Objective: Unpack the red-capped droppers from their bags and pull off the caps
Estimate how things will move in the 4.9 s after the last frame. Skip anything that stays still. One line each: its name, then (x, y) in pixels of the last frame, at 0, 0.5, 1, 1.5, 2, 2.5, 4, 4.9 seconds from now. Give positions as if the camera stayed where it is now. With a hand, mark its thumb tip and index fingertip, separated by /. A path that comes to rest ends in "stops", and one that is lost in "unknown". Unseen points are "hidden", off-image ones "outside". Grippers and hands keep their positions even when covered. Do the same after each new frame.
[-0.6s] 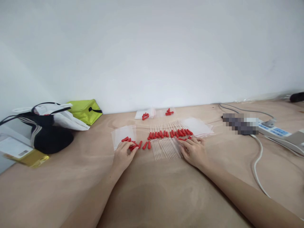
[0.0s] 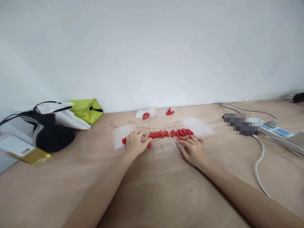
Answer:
red rubber dropper cap: (151, 135) (148, 131) (163, 153) (163, 155) (164, 157) (150, 153) hidden hidden
clear glass dropper tube: (152, 127) (153, 123) (173, 152) (171, 154) (171, 156) (173, 151) hidden hidden
red rubber dropper cap: (152, 135) (152, 135) (152, 135) (152, 135) (152, 135) (152, 135) (150, 135) (163, 152)
clear glass dropper tube: hidden hidden (153, 128) (153, 128) (153, 128) (153, 128) (153, 127) (173, 151)
left hand: (150, 139)/(146, 138) (149, 133)/(147, 134) (160, 155)/(160, 154) (165, 157)/(167, 150) (163, 157)/(165, 157) (148, 153)/(151, 151) (151, 137)/(147, 140) (160, 152)/(160, 152)
right hand: (181, 145)/(179, 142) (182, 143)/(179, 140) (174, 154)/(170, 146) (171, 154)/(169, 152) (172, 155)/(172, 156) (176, 152)/(173, 150) (168, 157)/(169, 147) (172, 152)/(170, 148)

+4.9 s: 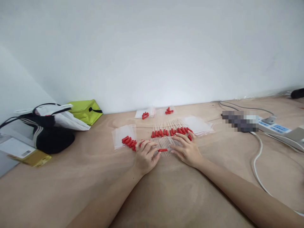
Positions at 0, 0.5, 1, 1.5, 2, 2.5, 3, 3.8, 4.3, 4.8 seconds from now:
red rubber dropper cap: (162, 150) (163, 153) (163, 155) (162, 156) (149, 145) (132, 139) hidden hidden hidden hidden
clear glass dropper tube: (173, 149) (171, 153) (171, 155) (171, 156) (172, 146) (171, 146) hidden hidden hidden hidden
red rubber dropper cap: (153, 134) (153, 134) (153, 134) (153, 134) (153, 134) (153, 134) (153, 134) (153, 133) (156, 146) (162, 152)
clear glass dropper tube: (154, 127) (154, 127) (154, 127) (154, 127) (154, 127) (154, 127) (154, 127) (154, 126) (166, 143) (171, 151)
left hand: (159, 151)/(159, 151) (163, 155)/(165, 153) (163, 156)/(163, 157) (162, 155)/(161, 160) (147, 147)/(150, 143) (133, 140)/(132, 141) (137, 139)/(135, 138) (158, 133)/(155, 135) (154, 148)/(154, 147) (162, 155)/(162, 151)
right hand: (172, 151)/(170, 147) (171, 154)/(170, 153) (173, 154)/(172, 155) (172, 155)/(171, 156) (176, 148)/(172, 145) (173, 146)/(170, 143) (167, 154)/(167, 146) (167, 154)/(168, 140) (172, 150)/(170, 136) (171, 152)/(167, 150)

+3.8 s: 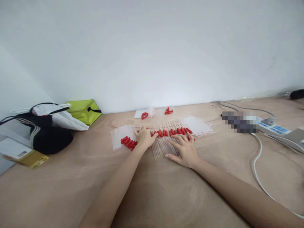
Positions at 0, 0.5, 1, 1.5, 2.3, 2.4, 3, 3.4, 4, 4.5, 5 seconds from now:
red rubber dropper cap: (152, 134) (156, 147) (161, 153) (162, 157) (149, 152) (146, 149) (132, 142) hidden hidden hidden hidden
clear glass dropper tube: (154, 126) (166, 144) (171, 152) (170, 157) (173, 148) (171, 147) (168, 146) hidden hidden hidden hidden
red rubber dropper cap: (156, 133) (156, 133) (156, 133) (156, 133) (156, 133) (156, 133) (156, 133) (156, 133) (155, 133) (156, 132) (159, 150)
clear glass dropper tube: hidden hidden hidden hidden hidden hidden (156, 127) (156, 127) (156, 126) (161, 124) (170, 149)
left hand: (157, 133)/(154, 136) (154, 148)/(153, 148) (161, 156)/(161, 152) (164, 158)/(164, 158) (149, 153)/(151, 151) (145, 150)/(149, 145) (135, 142)/(134, 142) (139, 144)/(136, 143) (160, 137)/(156, 134) (156, 134)/(155, 134) (156, 151)/(156, 150)
right hand: (167, 155)/(168, 141) (171, 151)/(170, 136) (170, 153)/(166, 151) (171, 156)/(168, 156) (176, 149)/(174, 147) (175, 149)/(171, 146) (169, 148)/(167, 146) (164, 156)/(165, 148) (164, 162)/(164, 148) (172, 147)/(171, 140) (171, 150)/(167, 147)

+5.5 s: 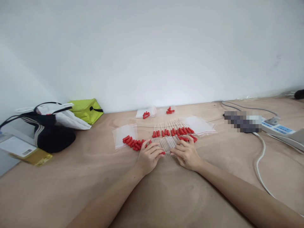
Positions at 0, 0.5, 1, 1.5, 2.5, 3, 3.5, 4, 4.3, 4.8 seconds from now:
red rubber dropper cap: (154, 134) (154, 134) (154, 134) (154, 134) (154, 133) (153, 133) (159, 151) (163, 152) (163, 157) (164, 159)
clear glass dropper tube: (156, 127) (156, 127) (156, 127) (156, 127) (156, 126) (157, 125) (169, 146) (172, 151) (171, 157) (172, 159)
red rubber dropper cap: (162, 153) (162, 156) (155, 153) (132, 134) hidden hidden hidden hidden hidden hidden
clear glass dropper tube: (171, 153) (171, 155) (171, 151) (169, 144) hidden hidden hidden hidden hidden hidden
left hand: (163, 154)/(164, 153) (162, 155)/(162, 158) (156, 153)/(158, 154) (130, 136)/(131, 130) (155, 135)/(152, 137) (153, 133)/(151, 140) (156, 152)/(155, 152) (162, 155)/(163, 149) (164, 157)/(164, 156) (163, 159)/(163, 160)
right hand: (172, 153)/(170, 152) (173, 155)/(172, 155) (175, 152)/(172, 152) (170, 145)/(168, 144) (162, 158)/(162, 141) (162, 160)/(166, 137) (177, 156)/(175, 143) (172, 153)/(170, 152) (171, 157)/(170, 156) (173, 159)/(172, 159)

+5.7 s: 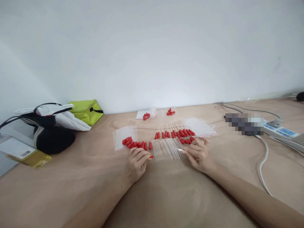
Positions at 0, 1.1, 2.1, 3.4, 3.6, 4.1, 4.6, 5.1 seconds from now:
red rubber dropper cap: (151, 156) (135, 137) hidden hidden hidden hidden hidden hidden
clear glass dropper tube: (183, 151) (176, 148) hidden hidden hidden hidden hidden hidden
red rubber dropper cap: (156, 136) (156, 136) (157, 135) (163, 159) (164, 160) (164, 161) (156, 157) (139, 137)
clear glass dropper tube: (158, 128) (158, 128) (158, 128) (172, 158) (172, 160) (173, 160) (182, 157) (181, 146)
left hand: (152, 157)/(154, 158) (138, 137)/(136, 137) (158, 137)/(155, 139) (164, 159)/(165, 158) (163, 160)/(163, 162) (162, 160)/(163, 162) (157, 159)/(159, 160) (138, 138)/(138, 132)
right hand: (183, 152)/(180, 152) (178, 149)/(176, 144) (181, 146)/(178, 143) (173, 159)/(172, 159) (174, 159)/(172, 159) (174, 159)/(173, 160) (180, 156)/(177, 157) (185, 144)/(180, 140)

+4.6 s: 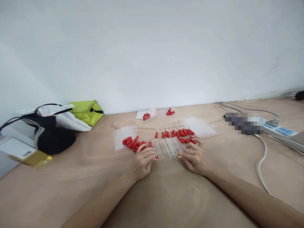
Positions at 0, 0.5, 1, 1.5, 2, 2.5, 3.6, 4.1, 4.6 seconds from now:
red rubber dropper cap: (155, 157) (139, 137) (139, 137) hidden hidden hidden hidden hidden hidden
clear glass dropper tube: (181, 156) (181, 146) (180, 146) hidden hidden hidden hidden hidden hidden
red rubber dropper cap: (156, 135) (156, 135) (156, 135) (157, 134) (153, 136) (160, 152) (161, 160) (144, 143) (132, 139)
clear glass dropper tube: (158, 127) (158, 127) (158, 127) (159, 127) (159, 127) (171, 149) (171, 159) (182, 145) (178, 146)
left hand: (156, 158)/(159, 160) (138, 138)/(137, 132) (143, 137)/(142, 138) (159, 136)/(154, 139) (151, 138)/(150, 140) (157, 153)/(157, 153) (161, 159)/(162, 161) (144, 151)/(147, 146) (136, 138)/(135, 136)
right hand: (180, 156)/(177, 157) (184, 144)/(180, 140) (183, 144)/(180, 141) (182, 146)/(180, 141) (182, 145)/(180, 140) (176, 152)/(173, 145) (175, 160)/(173, 160) (184, 144)/(182, 142) (180, 146)/(176, 144)

